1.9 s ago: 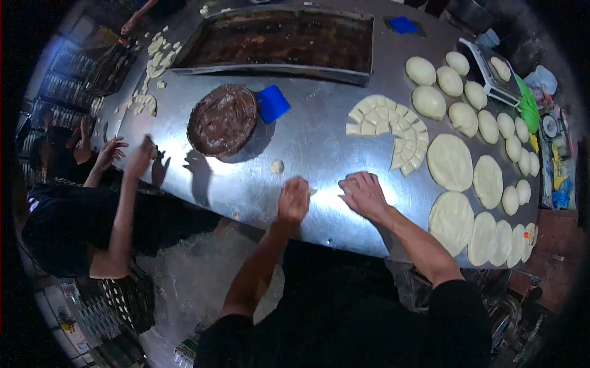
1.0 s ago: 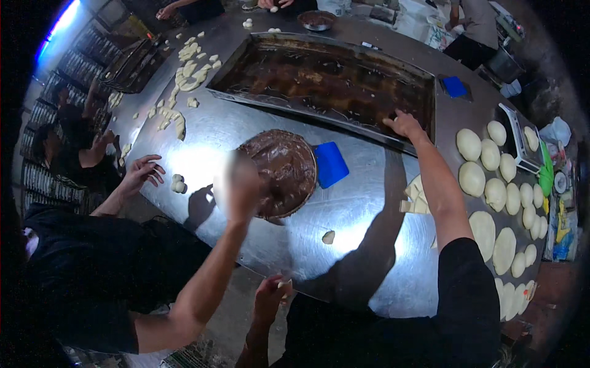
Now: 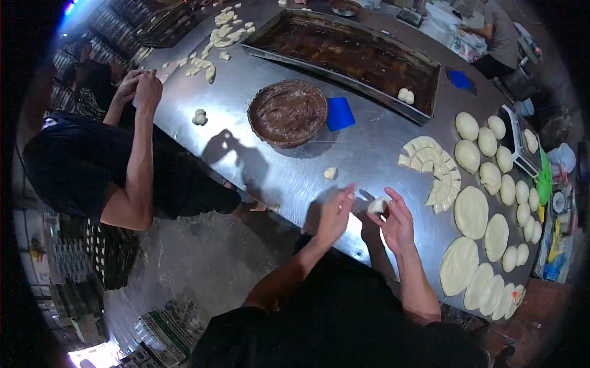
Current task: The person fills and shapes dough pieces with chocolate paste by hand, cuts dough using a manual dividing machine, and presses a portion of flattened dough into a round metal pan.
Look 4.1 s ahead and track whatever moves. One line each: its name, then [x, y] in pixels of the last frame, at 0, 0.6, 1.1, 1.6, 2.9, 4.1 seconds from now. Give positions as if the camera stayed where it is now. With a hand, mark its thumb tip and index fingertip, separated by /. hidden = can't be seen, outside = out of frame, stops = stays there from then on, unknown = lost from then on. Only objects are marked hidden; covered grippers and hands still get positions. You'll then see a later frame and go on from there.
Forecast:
small dough piece: [376, 207] [355, 192] [398, 217] [379, 196] [333, 177] [341, 193]
left hand: [352, 197]/[354, 190] [351, 194]/[350, 188] [367, 209]/[367, 187] [369, 204]/[372, 191] [318, 181]/[322, 178] [337, 194]/[347, 188]
right hand: [388, 203]/[386, 191] [355, 193]/[356, 188] [400, 220]/[402, 206] [391, 192]/[389, 181] [343, 176]/[331, 163] [349, 196]/[351, 190]

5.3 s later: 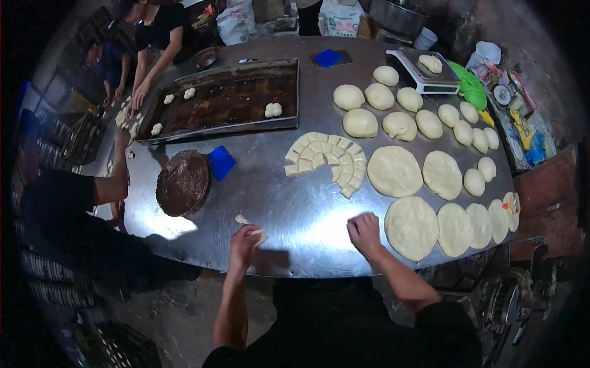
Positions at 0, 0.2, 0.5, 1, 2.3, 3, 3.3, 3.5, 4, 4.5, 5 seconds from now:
small dough piece: hidden hidden [293, 217] [274, 206] stops
small dough piece: [259, 236] [237, 255] [257, 250] [298, 238] [209, 198] [267, 227] [277, 237] [282, 239] [341, 232] [323, 224] [305, 215]
small dough piece: hidden hidden hidden hidden hidden hidden hidden hidden hidden [269, 207] [232, 248]
left hand: [258, 234]/[260, 229] [233, 246]/[232, 239] [230, 257]/[229, 251] [294, 239]/[294, 231] [206, 264]/[207, 258] [255, 234]/[256, 229] [272, 238]/[271, 232] [281, 239]/[283, 232] [292, 170]/[288, 164] [264, 207]/[262, 201] [230, 247]/[228, 238]
right hand: [351, 233]/[350, 231] [326, 243]/[323, 240] [296, 221]/[295, 205] [297, 238]/[296, 230] [210, 193]/[203, 195] [273, 232]/[264, 215] [284, 239]/[279, 229] [285, 239]/[280, 230] [345, 246]/[344, 242] [335, 220]/[334, 217] [333, 240]/[330, 234]

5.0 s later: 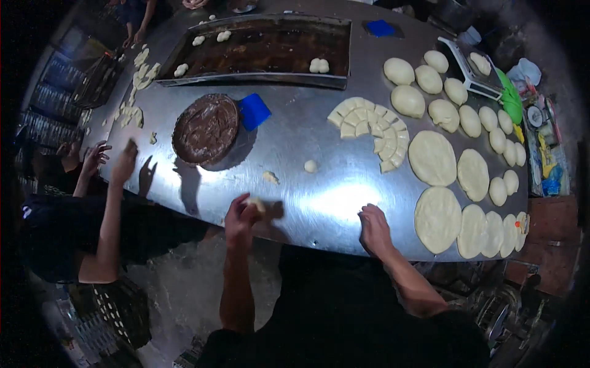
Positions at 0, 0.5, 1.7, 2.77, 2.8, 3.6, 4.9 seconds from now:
small dough piece: [342, 182] [325, 169] stops
small dough piece: [255, 206] [284, 218] [215, 138] [281, 183] [284, 185] [388, 207] [378, 187]
left hand: [254, 205]/[252, 194] [283, 214]/[281, 207] [229, 224]/[228, 215] [278, 193]/[277, 188] [281, 194]/[279, 188] [376, 185]/[373, 172] [318, 210]/[317, 205]
right hand: [364, 215]/[362, 208] [323, 177]/[321, 159] [228, 138]/[216, 137] [293, 189]/[288, 167] [295, 190]/[290, 168] [384, 215]/[387, 213] [376, 196]/[378, 194]

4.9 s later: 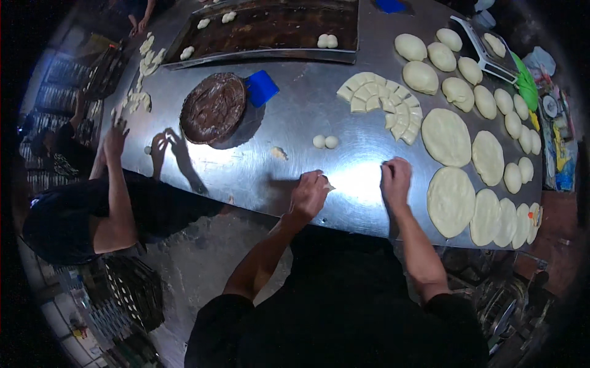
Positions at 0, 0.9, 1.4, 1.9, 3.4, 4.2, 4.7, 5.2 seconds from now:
small dough piece: [384, 165] [311, 131] stops
small dough piece: [328, 187] [317, 170] [342, 173] [326, 192] [289, 153] [237, 122] [280, 152] [308, 175]
left hand: [324, 188]/[322, 183] [313, 173]/[316, 165] [280, 162]/[276, 156] [264, 161]/[265, 155] [291, 181]/[273, 160] [235, 188]/[238, 180] [264, 160]/[268, 155] [305, 174]/[308, 165]
right hand: [383, 173]/[384, 172] [322, 174]/[323, 163] [335, 178]/[335, 167] [317, 201]/[318, 193] [284, 151]/[288, 135] [238, 121]/[232, 121] [293, 155]/[284, 140] [312, 172]/[311, 164]

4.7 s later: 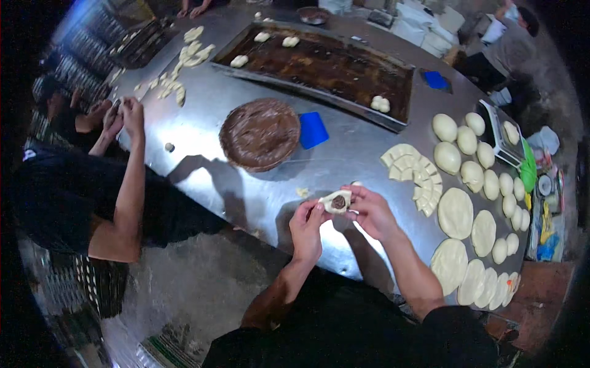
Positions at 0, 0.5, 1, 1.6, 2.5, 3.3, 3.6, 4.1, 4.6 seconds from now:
small dough piece: [336, 201] [364, 232] [399, 238] [396, 220] [389, 190] hidden hidden hidden hidden
cluster of four dough balls: hidden hidden hidden hidden hidden [370, 199] [366, 211] [371, 218] [376, 224]
left hand: [320, 204]/[322, 200] [360, 229]/[363, 221] [379, 253]/[380, 236] [340, 255]/[341, 248] [364, 189]/[370, 175] [364, 207]/[369, 176] [344, 207]/[350, 180] [275, 252]/[274, 243] [311, 245]/[311, 235]
right hand: [349, 208]/[342, 191] [371, 231]/[373, 224] [398, 250]/[399, 245] [396, 227]/[397, 224] [387, 193]/[397, 179] [368, 211]/[379, 183] [360, 219]/[371, 191] [356, 221]/[358, 205] [373, 222]/[369, 215]

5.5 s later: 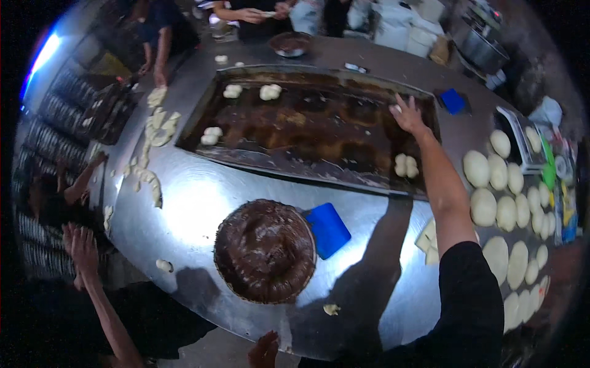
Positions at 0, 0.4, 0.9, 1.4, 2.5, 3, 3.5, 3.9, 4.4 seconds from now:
small dough piece: hidden hidden [444, 302] [428, 336] [281, 275] [288, 282] [362, 327] [408, 344] [442, 312]
left hand: [277, 343]/[275, 333] [305, 330]/[309, 326] [404, 327]/[403, 321] [430, 335]/[430, 324] [283, 351]/[280, 342] [298, 323]/[300, 310] [351, 336]/[349, 330] [399, 347]/[401, 338] [441, 277]/[439, 266]
right hand: [391, 110]/[399, 97] [420, 285]/[418, 284] [445, 305]/[448, 306] [433, 337]/[434, 321] [290, 270]/[270, 267] [291, 282]/[274, 275] [375, 331]/[368, 314] [411, 348]/[411, 343] [439, 325]/[441, 319]

